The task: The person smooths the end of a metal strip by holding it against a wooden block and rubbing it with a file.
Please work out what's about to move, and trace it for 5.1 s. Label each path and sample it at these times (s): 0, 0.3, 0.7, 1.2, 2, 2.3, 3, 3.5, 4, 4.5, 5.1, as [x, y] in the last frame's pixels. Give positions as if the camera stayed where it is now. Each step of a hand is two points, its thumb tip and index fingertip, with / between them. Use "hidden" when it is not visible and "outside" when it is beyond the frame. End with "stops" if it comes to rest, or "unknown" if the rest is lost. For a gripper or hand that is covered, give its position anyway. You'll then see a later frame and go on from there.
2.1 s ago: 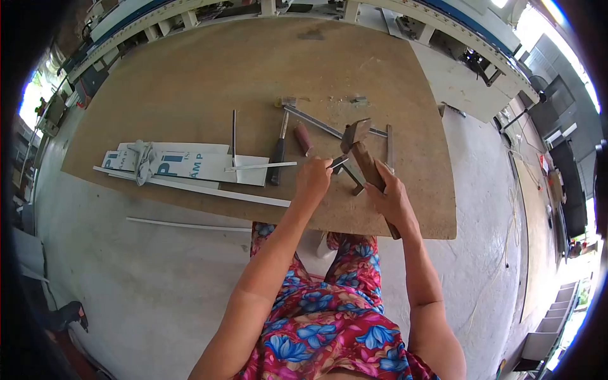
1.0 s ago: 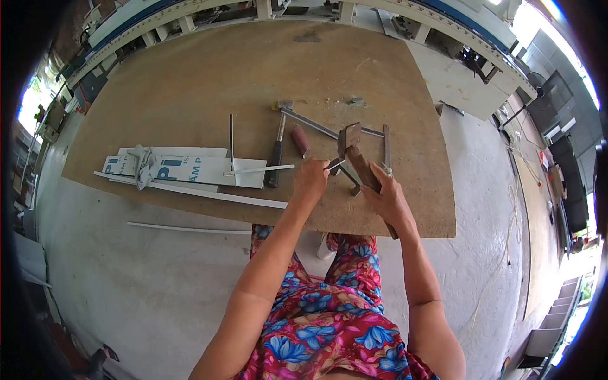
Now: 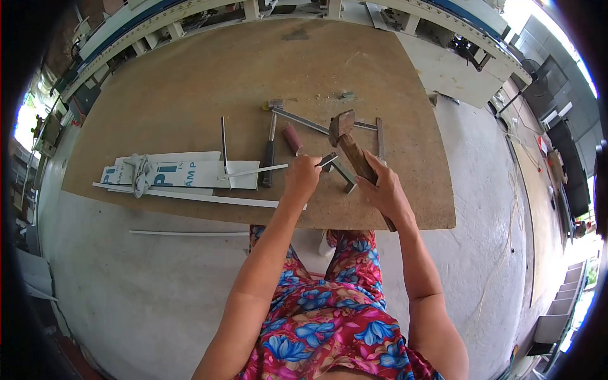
bent metal strip frame: [332, 159] [331, 159] [333, 160] [333, 159] [316, 158] [320, 163] [323, 158] [329, 167] [329, 163] stops
left hand: [320, 169]/[319, 159] [320, 168]/[318, 158] [319, 166]/[320, 159] [320, 168]/[319, 159] [305, 170]/[303, 164] [304, 171]/[304, 163] [310, 167]/[306, 161] [319, 169]/[316, 162] [321, 167]/[312, 151] [322, 172]/[315, 157] [323, 169]/[320, 161]
right hand: [360, 180]/[366, 155] [355, 183]/[361, 159] [358, 182]/[364, 155] [359, 185]/[365, 159] [365, 169]/[369, 147] [360, 162]/[366, 144] [342, 173]/[346, 172] [353, 163]/[355, 177] [355, 168]/[355, 181] [354, 175]/[348, 172] [351, 181]/[346, 173]

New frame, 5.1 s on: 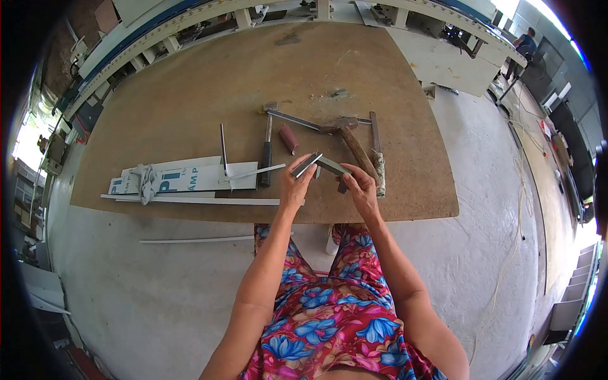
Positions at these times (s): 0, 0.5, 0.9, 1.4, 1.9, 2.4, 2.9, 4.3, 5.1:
bent metal strip frame: [319, 158] [323, 152] [322, 152] [319, 155] [323, 151] stops
file with cloth-wrapped handle: [376, 148] [376, 148] [376, 148] [376, 148] [376, 148] [376, 148] [377, 148] [394, 141] [394, 141]
left hand: [316, 164]/[313, 156] [308, 166]/[302, 155] [301, 171]/[289, 160] [301, 174]/[291, 160] [298, 174]/[291, 160] [300, 167]/[298, 158] [298, 166]/[297, 163] [230, 172]/[225, 165] [301, 169]/[297, 160]
right hand: [345, 174]/[340, 167] [342, 173]/[341, 162] [338, 176]/[340, 163] [334, 182]/[339, 165] [340, 175]/[345, 167] [360, 170]/[368, 154] [379, 167]/[388, 155] [338, 173]/[345, 163] [363, 132]/[365, 126]

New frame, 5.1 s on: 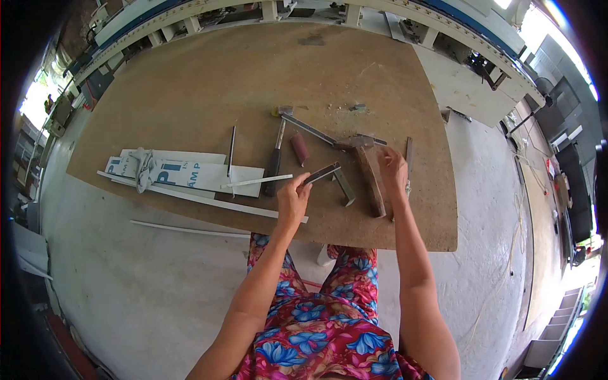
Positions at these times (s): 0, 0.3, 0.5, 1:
short straight metal strip: [374, 140] [372, 139] [388, 133] [340, 203]
right hand: [379, 156]/[382, 149] [383, 146]/[385, 138] [392, 144]/[394, 139] [358, 203]/[355, 192]

